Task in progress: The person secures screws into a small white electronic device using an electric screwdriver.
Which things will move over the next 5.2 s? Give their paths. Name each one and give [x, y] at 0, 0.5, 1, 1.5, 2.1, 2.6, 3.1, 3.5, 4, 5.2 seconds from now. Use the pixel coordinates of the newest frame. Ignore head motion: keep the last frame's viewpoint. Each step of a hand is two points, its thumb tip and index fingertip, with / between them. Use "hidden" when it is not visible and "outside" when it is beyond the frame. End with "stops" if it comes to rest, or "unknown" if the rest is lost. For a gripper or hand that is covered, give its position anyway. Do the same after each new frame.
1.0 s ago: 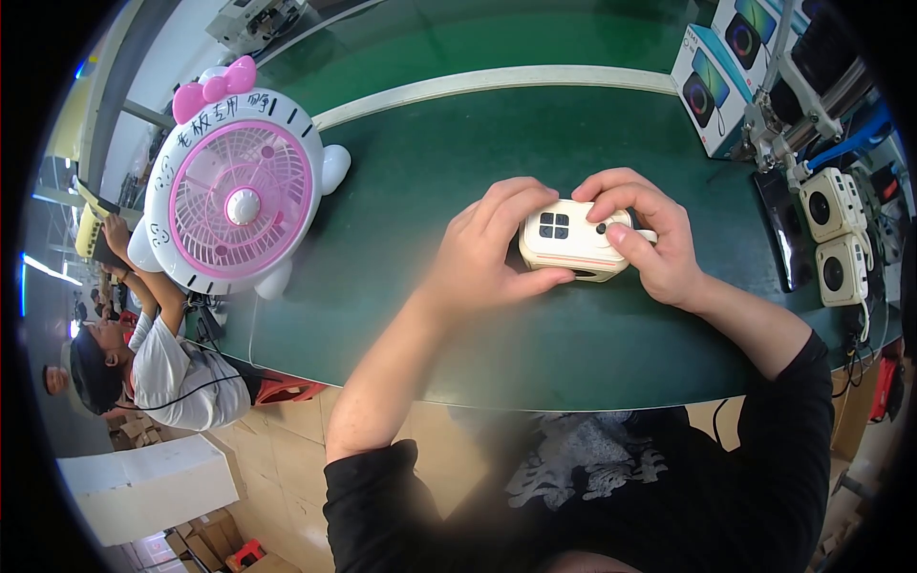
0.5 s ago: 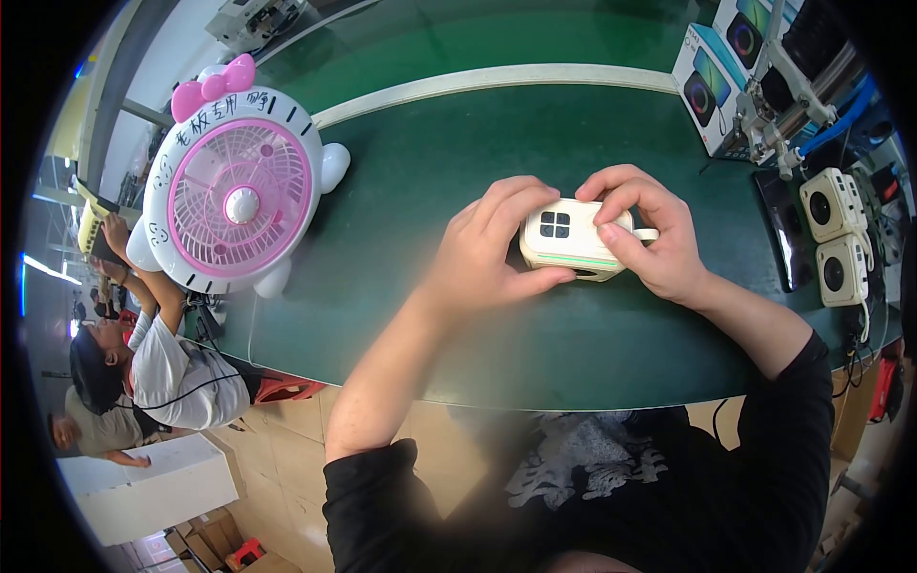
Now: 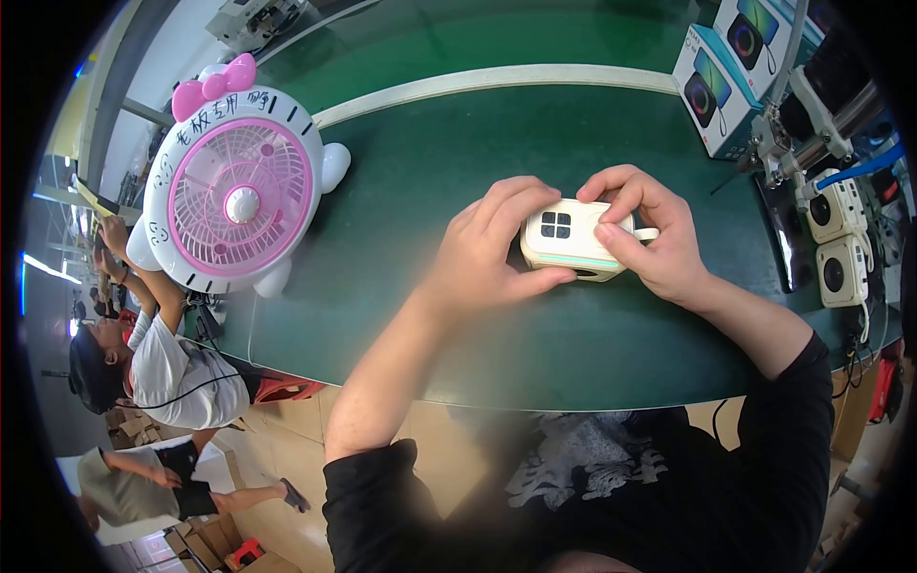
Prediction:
small cream-white speaker with black buttons: [576, 239] [577, 239] [578, 239] [576, 240] [578, 238] [579, 238] [578, 238] [577, 242] [578, 236] [556, 223]
left hand: [568, 279]/[551, 194] [569, 278]/[551, 195] [569, 278]/[550, 201] [568, 281]/[549, 213] [572, 282]/[554, 212] [572, 279]/[555, 214] [572, 280]/[553, 209] [569, 283]/[548, 191] [575, 277]/[556, 192] [549, 261]/[538, 175]
right hand: [598, 232]/[612, 227] [596, 232]/[612, 229] [596, 232]/[612, 229] [595, 232]/[609, 229] [598, 232]/[613, 225] [598, 233]/[613, 226] [599, 232]/[611, 225] [596, 237]/[611, 228] [608, 228]/[609, 218] [582, 218]/[591, 209]

